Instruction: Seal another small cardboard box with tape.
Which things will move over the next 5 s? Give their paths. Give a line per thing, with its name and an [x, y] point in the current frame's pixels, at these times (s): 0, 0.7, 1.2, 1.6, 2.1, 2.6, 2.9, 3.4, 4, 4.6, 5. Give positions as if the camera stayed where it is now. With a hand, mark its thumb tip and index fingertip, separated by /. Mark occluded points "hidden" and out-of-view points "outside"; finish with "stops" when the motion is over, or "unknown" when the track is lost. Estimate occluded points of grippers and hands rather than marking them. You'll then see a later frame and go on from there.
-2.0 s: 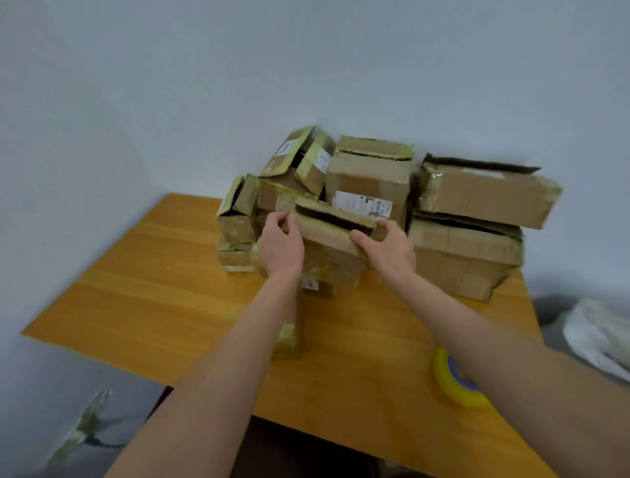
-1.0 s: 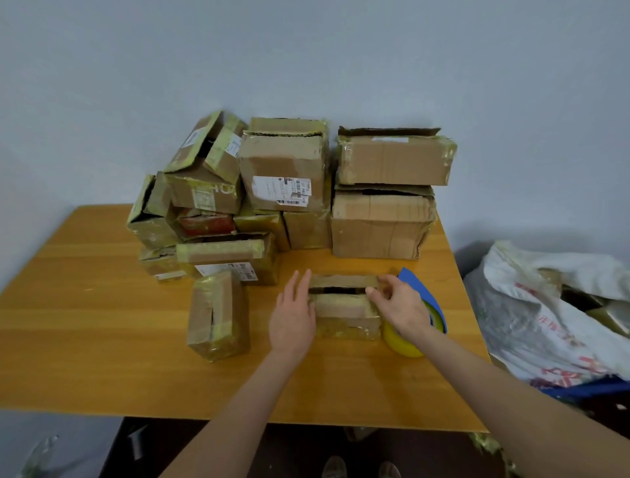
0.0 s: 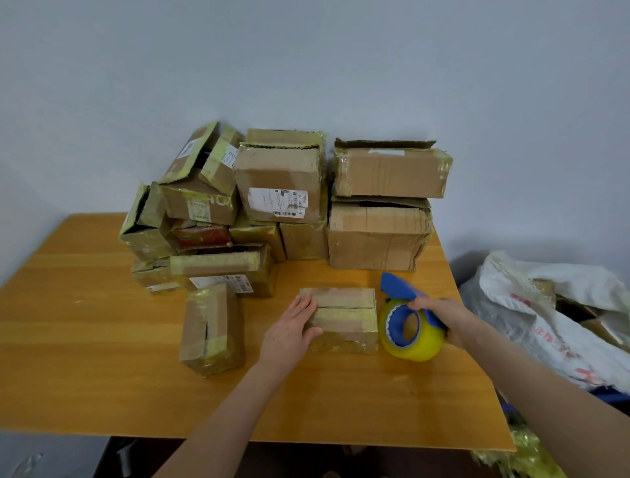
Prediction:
small brown cardboard box with yellowish tape: [212, 329] [212, 329] [212, 329] [181, 336] [170, 341] stops
blue tape dispenser with yellow tape roll: [411, 319] [355, 288] [353, 290] [415, 275] [367, 273] [354, 280] [364, 285] [352, 292] [349, 292] [382, 298] [374, 298]
left hand: [321, 325]/[314, 292] [288, 282]/[290, 285] [302, 281]/[305, 289] [219, 305]/[224, 314] [292, 268]/[306, 280] [296, 274]/[300, 282] [267, 287]/[272, 301] [290, 312]/[291, 322] [325, 324]/[311, 292] [325, 320]/[313, 290] [324, 329]/[316, 289]
right hand: [406, 309]/[414, 310] [371, 307]/[360, 268] [370, 309]/[358, 271] [421, 287]/[403, 258] [379, 287]/[365, 251] [369, 294]/[347, 258] [376, 295]/[354, 260] [356, 302]/[341, 264] [345, 303]/[338, 263] [387, 308]/[371, 277] [373, 308]/[363, 279]

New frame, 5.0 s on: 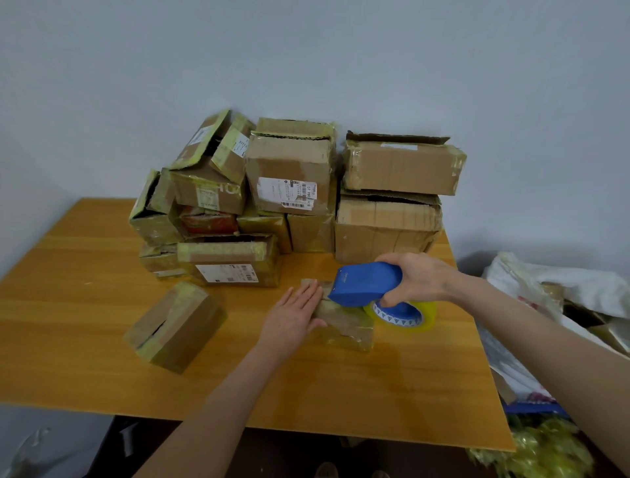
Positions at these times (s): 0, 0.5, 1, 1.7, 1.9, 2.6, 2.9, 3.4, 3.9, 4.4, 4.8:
small brown cardboard box with yellowish tape: [337, 316] [338, 318] [338, 313] [328, 309] [329, 309] [332, 309] [332, 308] [331, 308] [329, 308] [342, 299] [345, 301]
blue tape dispenser with yellow tape roll: [381, 293] [385, 300] [402, 310] [421, 313] [415, 321] [427, 327] [424, 327] [418, 326] [415, 308] [413, 290] [414, 279]
left hand: [329, 322]/[322, 282] [331, 308]/[330, 280] [343, 323]/[331, 280] [342, 313]/[340, 283] [345, 313]/[340, 284] [363, 315]/[360, 284] [364, 315]/[361, 287] [363, 316]/[362, 286] [365, 320]/[343, 283] [355, 334]/[348, 281] [343, 336]/[356, 281]
right hand: [380, 302]/[370, 273] [380, 309]/[374, 273] [403, 323]/[396, 286] [422, 325]/[410, 292] [418, 338]/[407, 304] [439, 346]/[422, 312] [428, 343]/[411, 310] [410, 330]/[408, 313] [405, 308]/[412, 286] [416, 301]/[410, 272] [423, 294]/[407, 256]

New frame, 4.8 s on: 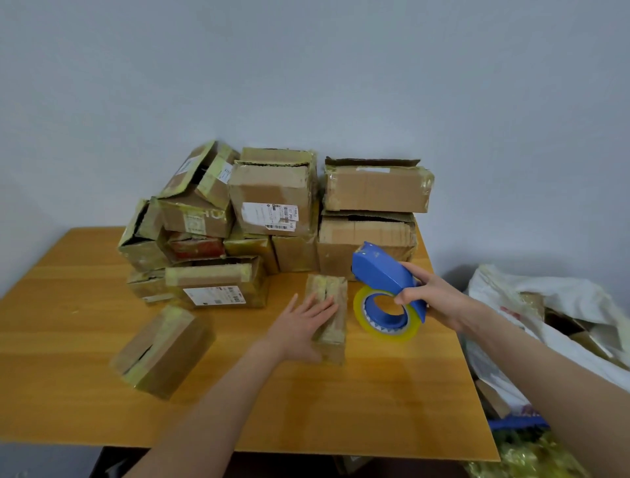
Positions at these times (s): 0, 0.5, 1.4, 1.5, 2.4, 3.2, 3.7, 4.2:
blue tape dispenser with yellow tape roll: [388, 292] [367, 297] [399, 340] [399, 343] [384, 347] [384, 350] [408, 353] [389, 352]
left hand: [326, 351]/[337, 297] [321, 288]/[323, 292] [282, 325]/[284, 335] [283, 326]/[284, 335] [292, 331]/[291, 342] [330, 356]/[332, 317] [332, 356]/[334, 315] [331, 361]/[335, 318]
right hand: [395, 305]/[381, 271] [378, 317]/[357, 277] [412, 358]/[387, 315] [410, 363]/[385, 319] [393, 364]/[375, 321] [383, 364]/[372, 310] [414, 368]/[393, 316] [389, 363]/[368, 319]

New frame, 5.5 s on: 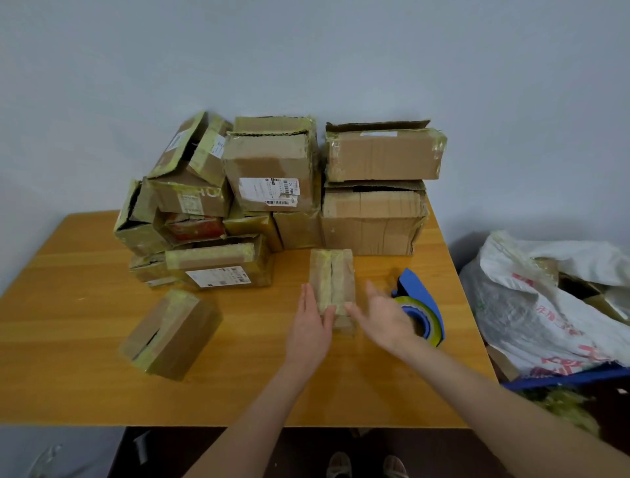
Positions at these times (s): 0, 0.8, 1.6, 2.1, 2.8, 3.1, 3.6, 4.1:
blue tape dispenser with yellow tape roll: [418, 310] [418, 310] [418, 310] [418, 310] [418, 310] [418, 310] [408, 316] [392, 308]
left hand: [333, 303]/[306, 279] [317, 313]/[308, 306] [325, 321]/[311, 276] [315, 290]/[305, 270] [316, 292]/[291, 268] [335, 291]/[322, 264] [339, 313]/[328, 271] [339, 311]/[331, 272]
right hand: [345, 301]/[366, 281] [346, 312]/[357, 279] [341, 320]/[350, 274] [349, 294]/[347, 279] [345, 298]/[360, 270] [369, 291]/[377, 270] [416, 325]/[434, 323] [382, 299]/[398, 296]

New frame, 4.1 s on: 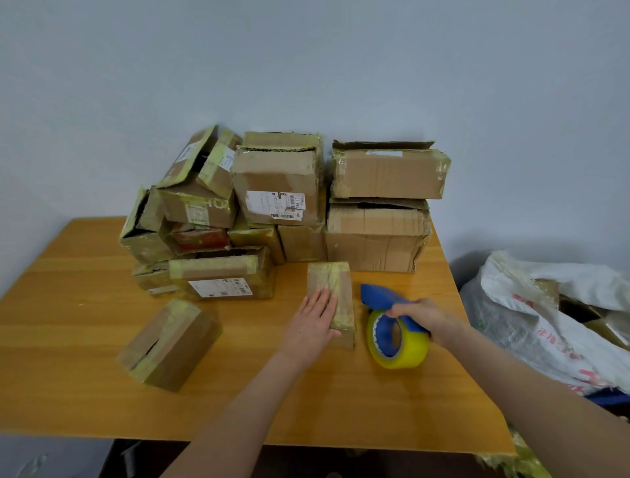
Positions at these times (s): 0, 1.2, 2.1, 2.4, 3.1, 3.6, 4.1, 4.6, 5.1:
blue tape dispenser with yellow tape roll: [396, 327] [366, 312] [405, 327] [398, 327] [393, 333] [387, 337] [397, 344] stops
left hand: [340, 327]/[334, 287] [319, 304]/[317, 304] [292, 316]/[291, 323] [293, 320]/[291, 325] [290, 312]/[287, 297] [316, 342]/[333, 304] stops
right hand: [384, 316]/[400, 314] [377, 326]/[364, 280] [413, 340]/[396, 301] [406, 342]/[390, 303] [395, 349]/[385, 316] [391, 352]/[370, 301] [397, 357]/[375, 316] [384, 348]/[366, 321] [388, 350]/[367, 318]

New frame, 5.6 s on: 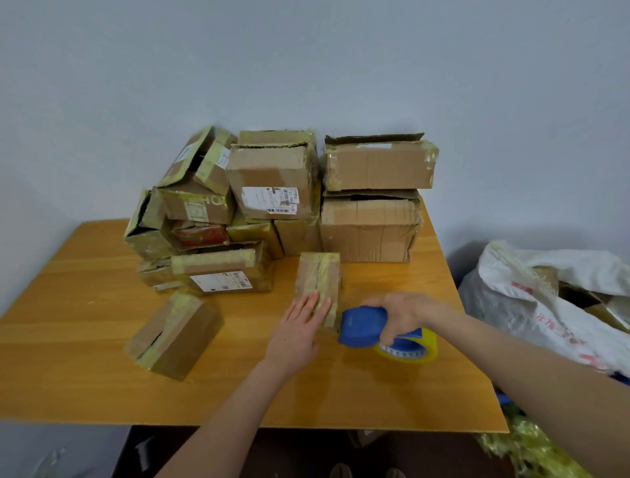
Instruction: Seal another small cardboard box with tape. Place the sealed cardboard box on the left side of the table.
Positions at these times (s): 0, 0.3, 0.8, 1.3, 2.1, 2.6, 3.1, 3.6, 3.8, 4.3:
small brown cardboard box with yellowish tape: [318, 291] [320, 292] [319, 290] [318, 292] [319, 292] [320, 293] [321, 292] [317, 294] [301, 303] [228, 330]
small brown cardboard box with yellowish tape: [174, 335] [174, 335] [174, 335] [174, 335] [174, 335] [174, 335] [174, 335] [174, 335] [174, 335] [194, 340]
blue tape dispenser with yellow tape roll: [386, 332] [390, 308] [394, 315] [402, 310] stops
left hand: [314, 333]/[328, 290] [332, 330]/[324, 286] [293, 302]/[271, 284] [299, 303]/[300, 299] [310, 319]/[294, 305] [310, 322]/[295, 285] [317, 313]/[304, 295] [283, 299]/[286, 298] [195, 287]/[196, 274] [169, 337]/[169, 350]
right hand: [383, 343]/[362, 314] [378, 300]/[384, 285] [371, 284]/[391, 271] [333, 299]/[340, 302] [327, 322]/[336, 291] [332, 329]/[333, 296] [320, 306]/[336, 290] [316, 308]/[338, 299] [298, 326]/[319, 310] [227, 340]/[255, 327]

